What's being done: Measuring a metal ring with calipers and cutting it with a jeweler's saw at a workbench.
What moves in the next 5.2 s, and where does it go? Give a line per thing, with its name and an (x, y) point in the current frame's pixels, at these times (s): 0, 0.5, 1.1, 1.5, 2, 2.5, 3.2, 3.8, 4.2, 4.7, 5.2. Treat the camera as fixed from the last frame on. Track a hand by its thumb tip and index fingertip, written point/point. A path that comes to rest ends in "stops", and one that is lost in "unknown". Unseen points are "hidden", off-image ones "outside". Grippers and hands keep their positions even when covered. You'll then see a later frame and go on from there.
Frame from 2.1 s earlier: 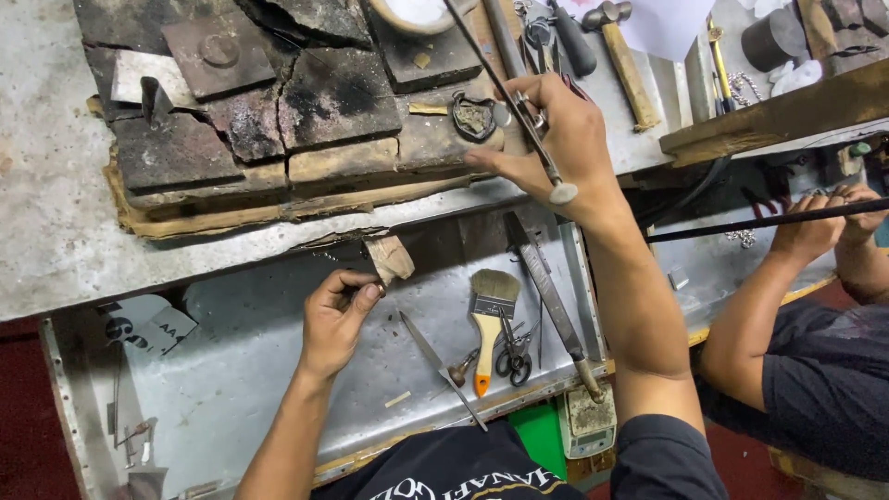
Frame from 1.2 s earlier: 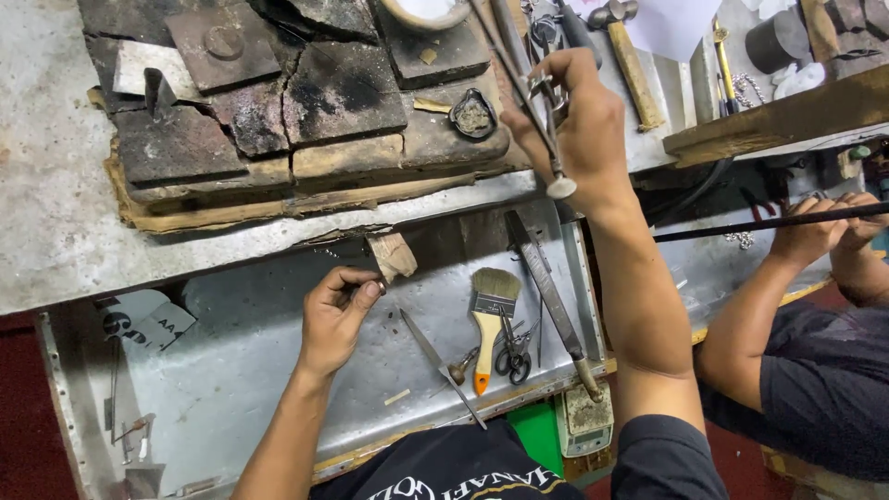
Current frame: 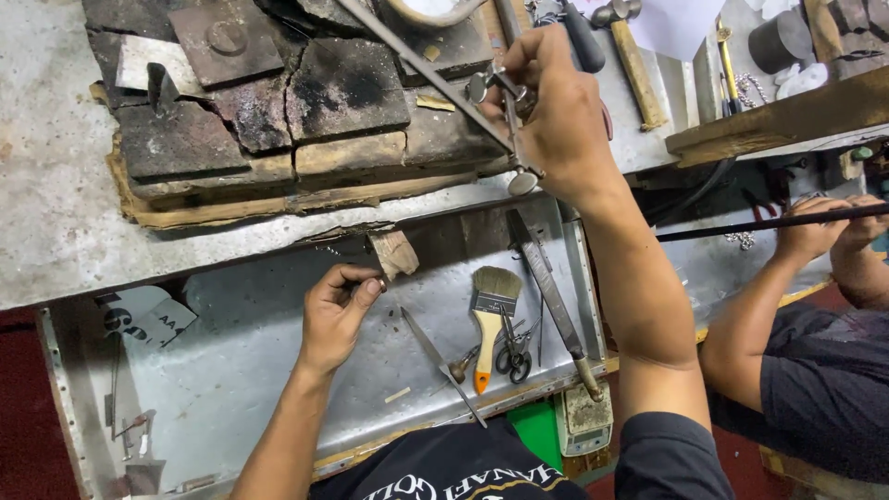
jeweler's saw: (465, 97) (495, 92) (636, 149) (546, 172) (539, 176) (561, 211) (505, 334) (479, 308) (524, 324) (547, 305) (519, 311)
small metal ring: (382, 285) (380, 284) (380, 284) (380, 284) (380, 287) (376, 286) (369, 294) (383, 304) (383, 303) (382, 301) (383, 284)
paintbrush with orange-tipped handle: (490, 317) (490, 317) (490, 317) (490, 317) (490, 317) (490, 317) (490, 317) (490, 305) (460, 337) (500, 308) (500, 306)
left hand: (377, 283)/(375, 276) (375, 282)/(374, 276) (375, 282)/(375, 275) (373, 281)/(374, 277) (372, 282)/(373, 278) (372, 281)/(375, 276) (361, 292)/(364, 285) (377, 300)/(375, 293) (406, 317)/(412, 309) (379, 300)/(382, 291) (379, 281)/(381, 275)
right hand: (505, 80)/(511, 71) (491, 105)/(523, 67) (544, 167)/(547, 154) (487, 223)/(469, 221) (481, 224)/(465, 225) (504, 237)/(489, 229) (496, 346)/(516, 348) (484, 340)/(508, 335) (472, 374)/(504, 370) (501, 341)/(524, 347) (479, 330)/(468, 324)

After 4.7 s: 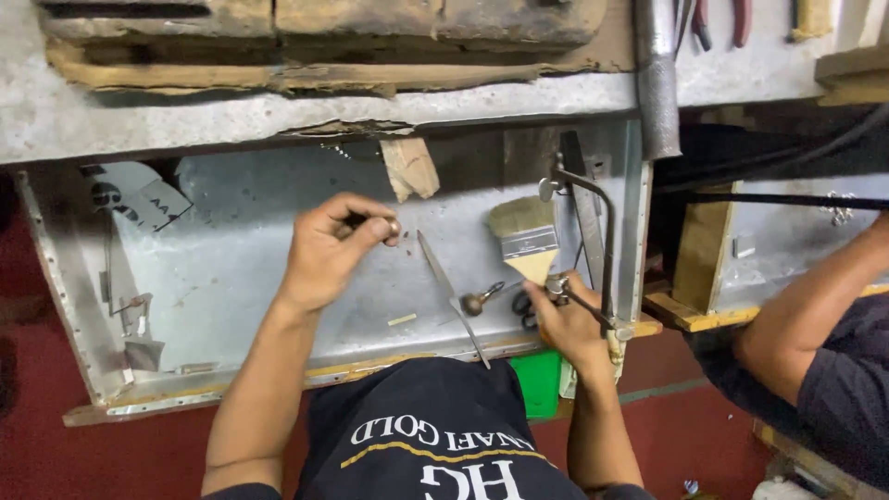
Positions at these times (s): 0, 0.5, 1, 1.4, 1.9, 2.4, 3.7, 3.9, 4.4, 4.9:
jeweler's saw: (586, 257) (553, 261) (432, 238) (426, 234) (427, 231) (440, 254) (439, 254) (444, 265) stops
small metal ring: (393, 226) (396, 207) (395, 201) (389, 198) (392, 200) (396, 207) hidden hidden hidden hidden
left hand: (390, 225)/(395, 215) (390, 202)/(396, 196) (385, 197)/(387, 205) (384, 193)/(386, 198) (385, 195)/(392, 195) (381, 201)/(390, 208) (386, 198)/(392, 202) (391, 203)/(393, 203) (388, 202)/(389, 207) (390, 203)/(390, 212)
right hand: (524, 288)/(548, 298) (501, 274)/(490, 265) (406, 235)/(404, 240) (397, 229)/(402, 240) (404, 228)/(403, 237) (417, 248)/(414, 256) (417, 242)/(413, 247) (426, 250)/(420, 256) (426, 256)/(428, 265) (425, 254)/(426, 263)

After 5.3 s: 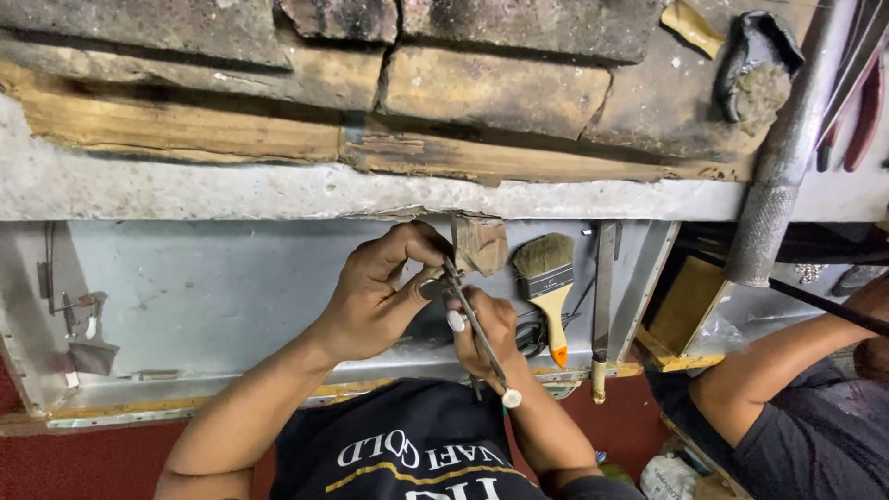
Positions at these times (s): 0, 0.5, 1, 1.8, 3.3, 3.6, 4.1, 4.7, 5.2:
jeweler's saw: (475, 324) (473, 321) (468, 316) (474, 326) (468, 317) (467, 317) (470, 321) (465, 303) (451, 287)
right hand: (463, 313)/(451, 310) (459, 311)/(449, 309) (458, 308)/(451, 308) (459, 318)/(452, 315) (457, 309)/(448, 304) (455, 311)/(451, 306) (455, 317)/(448, 312) (460, 299)/(445, 299) (458, 295)/(447, 295)

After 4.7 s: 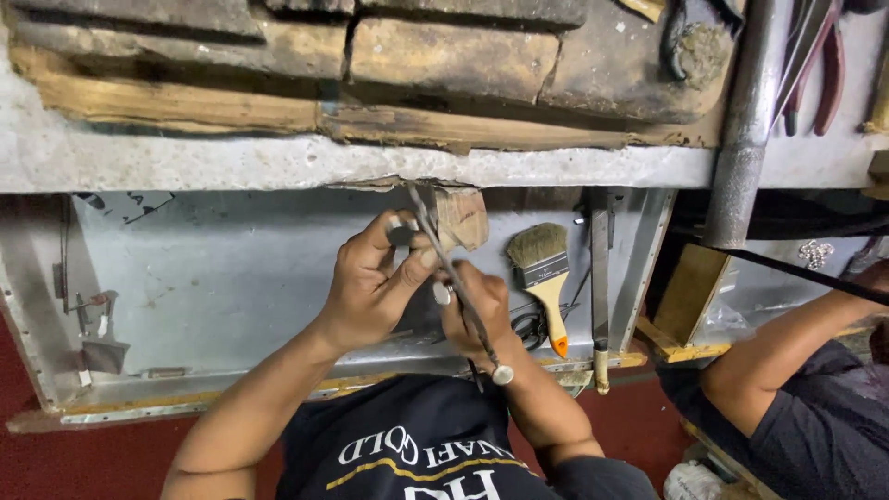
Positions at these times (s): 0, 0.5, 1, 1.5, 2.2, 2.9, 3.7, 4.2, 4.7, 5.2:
jeweler's saw: (451, 278) (439, 264) (444, 277) (509, 310) (516, 348) stops
small metal ring: hidden hidden hidden (422, 266) (437, 292) (444, 316) (454, 346) (472, 388) (487, 379) (485, 375)
paintbrush with orange-tipped handle: (545, 278) (545, 278) (545, 278) (545, 278) (582, 278) (479, 294) (561, 268) stops
left hand: (430, 248)/(427, 259) (427, 251)/(427, 264) (425, 250)/(423, 257) (415, 261)/(417, 254) (426, 286)/(437, 283) (408, 273)/(428, 256) (451, 347)/(453, 333) (469, 385)/(462, 358) (480, 388)/(488, 368) (478, 375)/(489, 360)
right hand: (451, 280)/(439, 283) (450, 278)/(441, 280) (451, 280)/(443, 286) (532, 334)/(539, 315) (576, 310)/(589, 286) (521, 335)/(502, 314) (559, 297)/(568, 283) (484, 383)/(477, 367) (492, 379)/(493, 369) (492, 377)/(490, 369)

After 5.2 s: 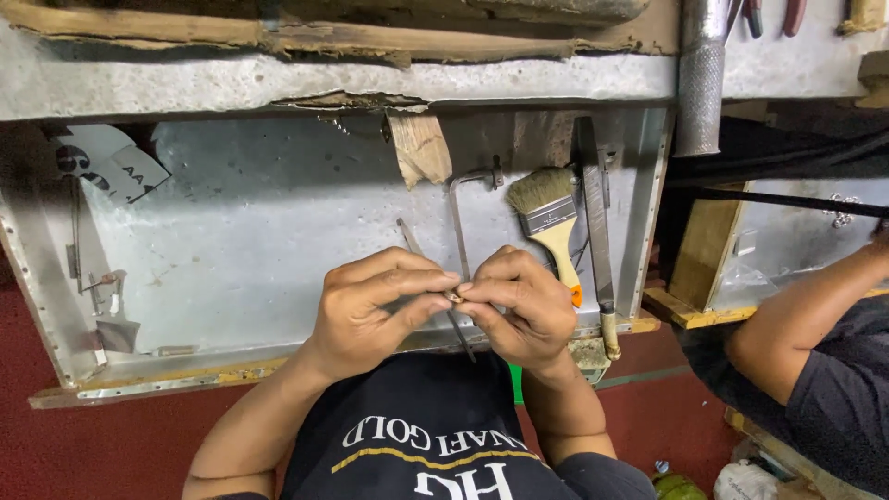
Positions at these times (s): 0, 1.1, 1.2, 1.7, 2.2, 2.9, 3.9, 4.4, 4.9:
jeweler's saw: (476, 229) (517, 269) (532, 270) (509, 233) (493, 225) (559, 249) (554, 250) (553, 250) (541, 251)
small metal ring: (454, 296) (408, 193) (411, 192) (405, 189) stops
left hand: (445, 293)/(455, 278) (403, 197)/(395, 181) (402, 194)/(394, 179) (397, 189)/(394, 178) stops
right hand: (462, 298)/(461, 293) (537, 304)/(547, 286) (537, 302)/(538, 290) (464, 252)/(446, 241) (446, 240)/(434, 230) (509, 273)/(497, 266) (506, 275)/(493, 267) (505, 275)/(492, 266) (495, 273)/(484, 265)

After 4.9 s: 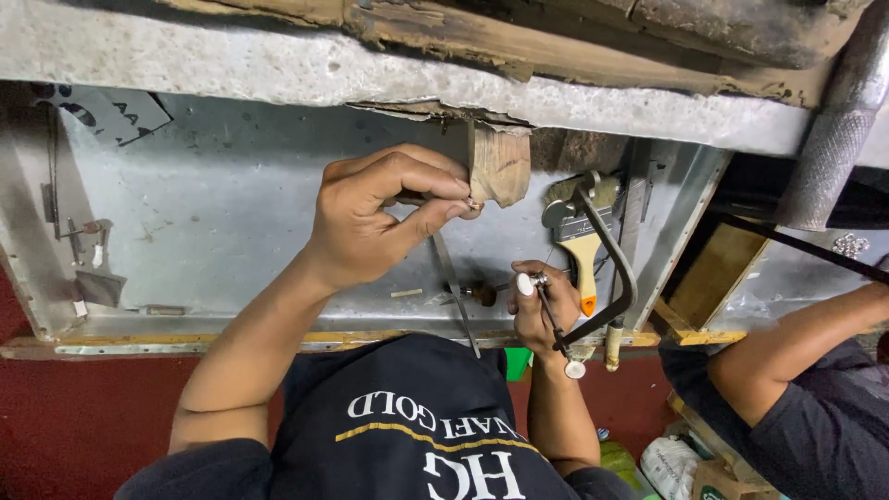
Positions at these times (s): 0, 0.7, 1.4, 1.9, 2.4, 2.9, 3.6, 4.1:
jeweler's saw: (583, 268) (578, 270) (565, 276) (587, 278) (559, 262) (531, 254) (507, 257) (516, 254)
small metal ring: (474, 204) (480, 212) (478, 212) (455, 259) (472, 275) (471, 275) (474, 275) (419, 246)
left hand: (466, 199)/(466, 186) (466, 217)/(462, 201) (473, 230)/(463, 212) (461, 280)/(439, 245) (477, 293)/(459, 263) (479, 291)/(459, 258) (472, 283)/(466, 263) (420, 248)/(414, 235)
right hand: (529, 281)/(515, 268) (529, 281)/(517, 268) (541, 290)/(526, 270) (559, 290)/(553, 275) (552, 293)/(554, 288) (547, 293)/(553, 281) (538, 297)/(553, 281) (576, 284)/(582, 281)

